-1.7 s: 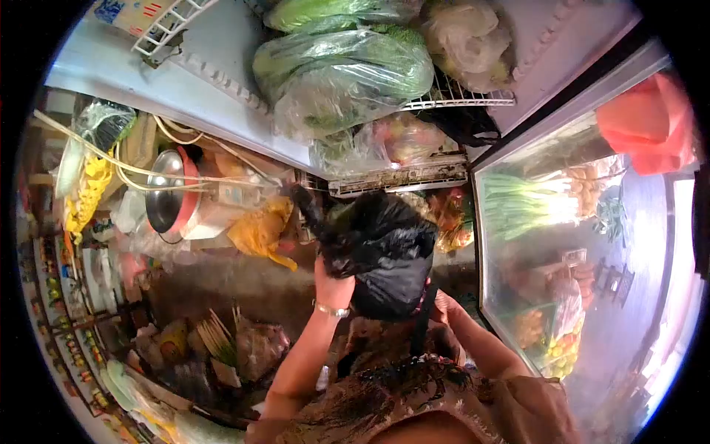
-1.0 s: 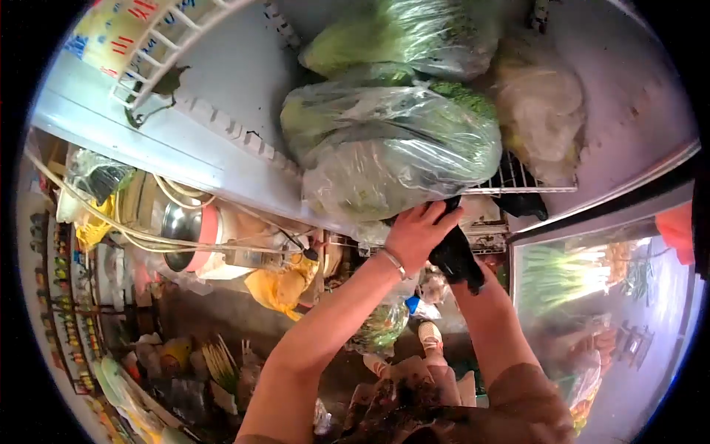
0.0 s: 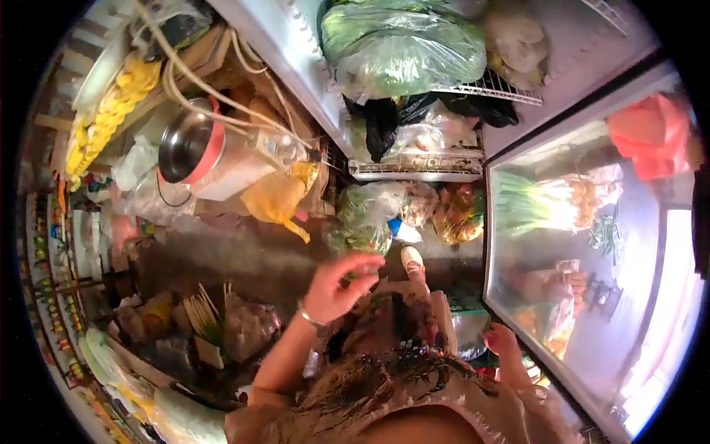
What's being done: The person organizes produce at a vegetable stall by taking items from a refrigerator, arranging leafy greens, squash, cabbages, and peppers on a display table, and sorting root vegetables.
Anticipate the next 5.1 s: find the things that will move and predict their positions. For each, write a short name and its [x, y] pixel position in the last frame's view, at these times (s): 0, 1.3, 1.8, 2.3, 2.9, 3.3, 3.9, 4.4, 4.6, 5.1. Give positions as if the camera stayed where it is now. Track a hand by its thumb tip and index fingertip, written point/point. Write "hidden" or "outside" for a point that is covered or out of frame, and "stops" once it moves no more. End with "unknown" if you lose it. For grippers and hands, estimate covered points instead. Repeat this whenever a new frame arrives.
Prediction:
glass refrigerator door: [577, 255] [468, 44] [484, 58] [346, 96] stops
bag of lettuce: [357, 235] [357, 235] [357, 235] [357, 235] [357, 235] [357, 235] [357, 235] [363, 243] [363, 242] [366, 267]
left hand: [374, 279]/[378, 258] outside outside outside outside [287, 425]/[300, 416] [321, 287]/[321, 290] [342, 290]/[342, 289] [347, 294]/[351, 291] [346, 309]/[351, 309]
right hand: [497, 323]/[494, 321] [337, 168]/[335, 176] [329, 101]/[329, 101] [443, 315]/[441, 313] [435, 332]/[433, 330] [449, 319]/[447, 316] [354, 302]/[364, 298] [361, 261]/[387, 262] [360, 251]/[381, 257] [377, 284]/[374, 283]

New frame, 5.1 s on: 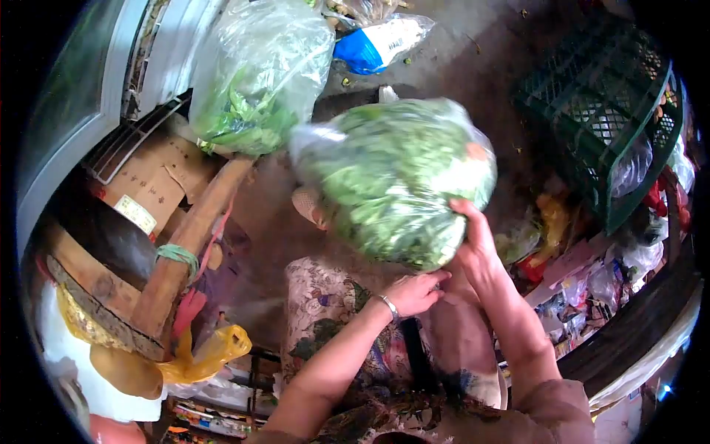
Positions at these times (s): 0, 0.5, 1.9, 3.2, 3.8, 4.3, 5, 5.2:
bag of lettuce: [397, 183] [510, 192] [510, 192] [510, 192] [510, 192] [510, 192] hidden hidden
blue and white mushroom packet: [380, 43] [380, 43] [412, 238] [433, 269] [414, 264] [409, 262] [419, 249] [435, 240]
clear plastic bag: [262, 78] [262, 78] [262, 78] [342, 198] [283, 203] [300, 194] [291, 176] [291, 176]
tied bunch of leafy greens: [251, 109] [251, 109] [251, 109] [344, 149] [342, 136] [341, 145] [495, 167] [496, 173]
left hand: [441, 292]/[446, 275] [443, 271]/[447, 247] [427, 253]/[415, 226] [426, 273]/[433, 252] [420, 276]/[426, 259] [417, 276]/[421, 256] [428, 265]/[421, 240] [437, 261]/[432, 240]
right hand: [453, 203]/[440, 192] [541, 250]/[535, 248] [280, 58]/outside [341, 237]/[342, 228] [341, 183]/[330, 151] [386, 195]/[384, 163] [533, 240]/[513, 230] [532, 244]/[515, 241]

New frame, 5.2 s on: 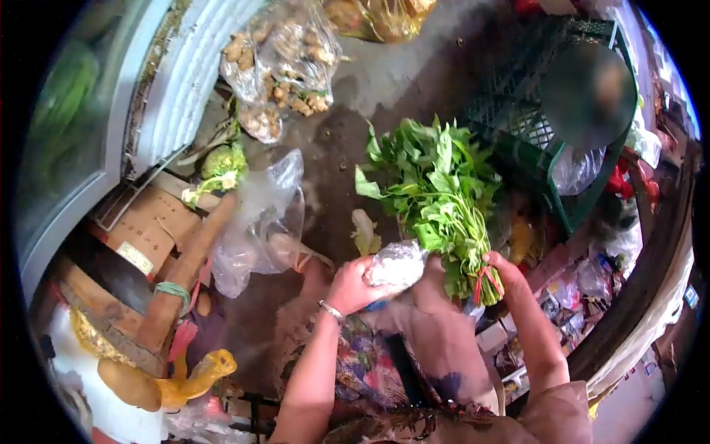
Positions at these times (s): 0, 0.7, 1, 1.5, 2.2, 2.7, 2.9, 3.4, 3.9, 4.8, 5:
blue and white mushroom packet: [388, 268] [371, 424] hidden hidden hidden hidden hidden hidden outside outside outside
tied bunch of leafy greens: [438, 200] [494, 283] [607, 349] [630, 391] hidden outside outside outside outside outside outside
left hand: [392, 285]/[385, 268] [318, 419]/[371, 395] unknown
right hand: [484, 257]/[470, 258] [543, 349]/[509, 349] [621, 383]/[596, 382] [622, 416]/[606, 425] unknown

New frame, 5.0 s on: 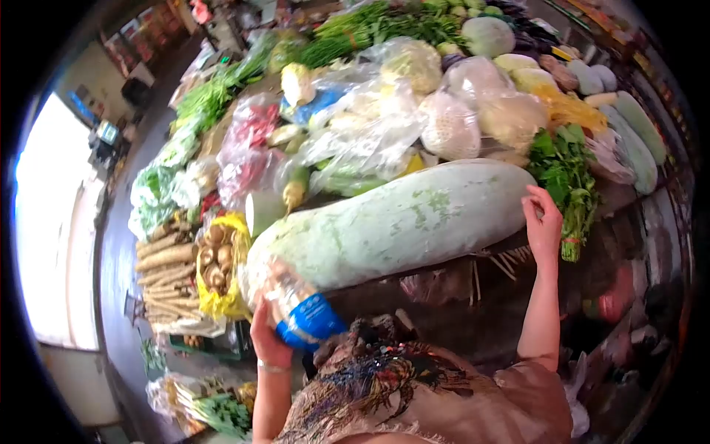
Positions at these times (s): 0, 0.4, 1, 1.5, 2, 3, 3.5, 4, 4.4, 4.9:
blue and white mushroom packet: [300, 309] [371, 236] [380, 236] [295, 302] [253, 362] [218, 398] [209, 400] outside hidden hidden
left hand: [261, 301]/[273, 284] [306, 299]/[310, 244] [339, 296]/[333, 266] [284, 325]/[272, 301] [254, 394]/[237, 380] unknown
right hand: [525, 203]/[527, 187] [394, 255]/[376, 231] [391, 257]/[378, 234] [299, 316]/[285, 271] [254, 387]/[240, 373] [207, 412]/[204, 406] [197, 409]/[193, 403] outside [133, 437]/[112, 419] [123, 409]/[121, 406]

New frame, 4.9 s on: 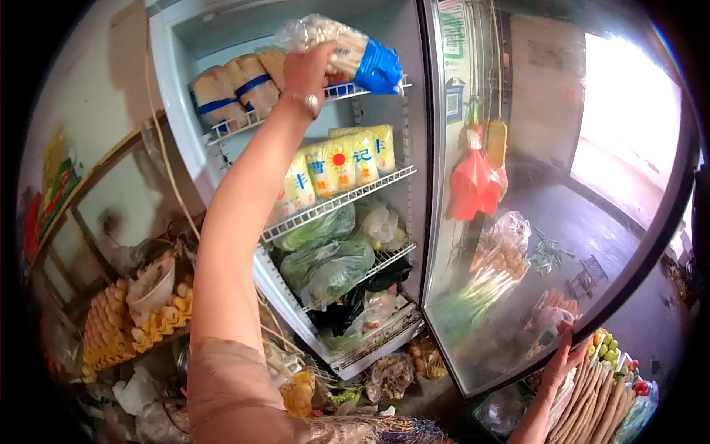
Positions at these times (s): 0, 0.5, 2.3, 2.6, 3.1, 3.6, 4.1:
glass refrigerator door: [544, 194] [537, 191] [333, 231] stops
left hand: [336, 38]/[339, 40] [347, 39]/[323, 26] unknown

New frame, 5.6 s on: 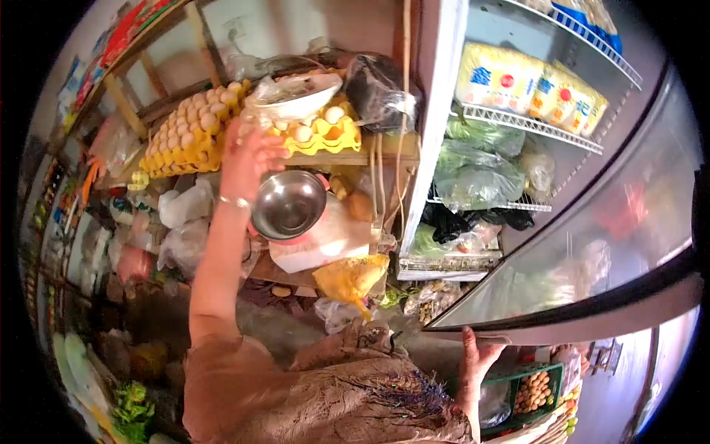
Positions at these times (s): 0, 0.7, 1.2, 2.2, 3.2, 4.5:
glass refrigerator door: [593, 239] [616, 294] [618, 298] [623, 297] [550, 166] [590, 287]
white bowl of food: [294, 97] [300, 91] [399, 129] [498, 146] [513, 152] hidden
left hand: [260, 127]/[247, 121] [272, 102]/[282, 104] [343, 135]/[355, 133] [483, 149]/[485, 148] [431, 315]/[433, 309] [422, 314]/[426, 313]
right hand: [467, 331]/[507, 318] [521, 368]/[555, 354] [526, 373]/[557, 357] [528, 370]/[555, 358] [455, 308]/[466, 283] outside

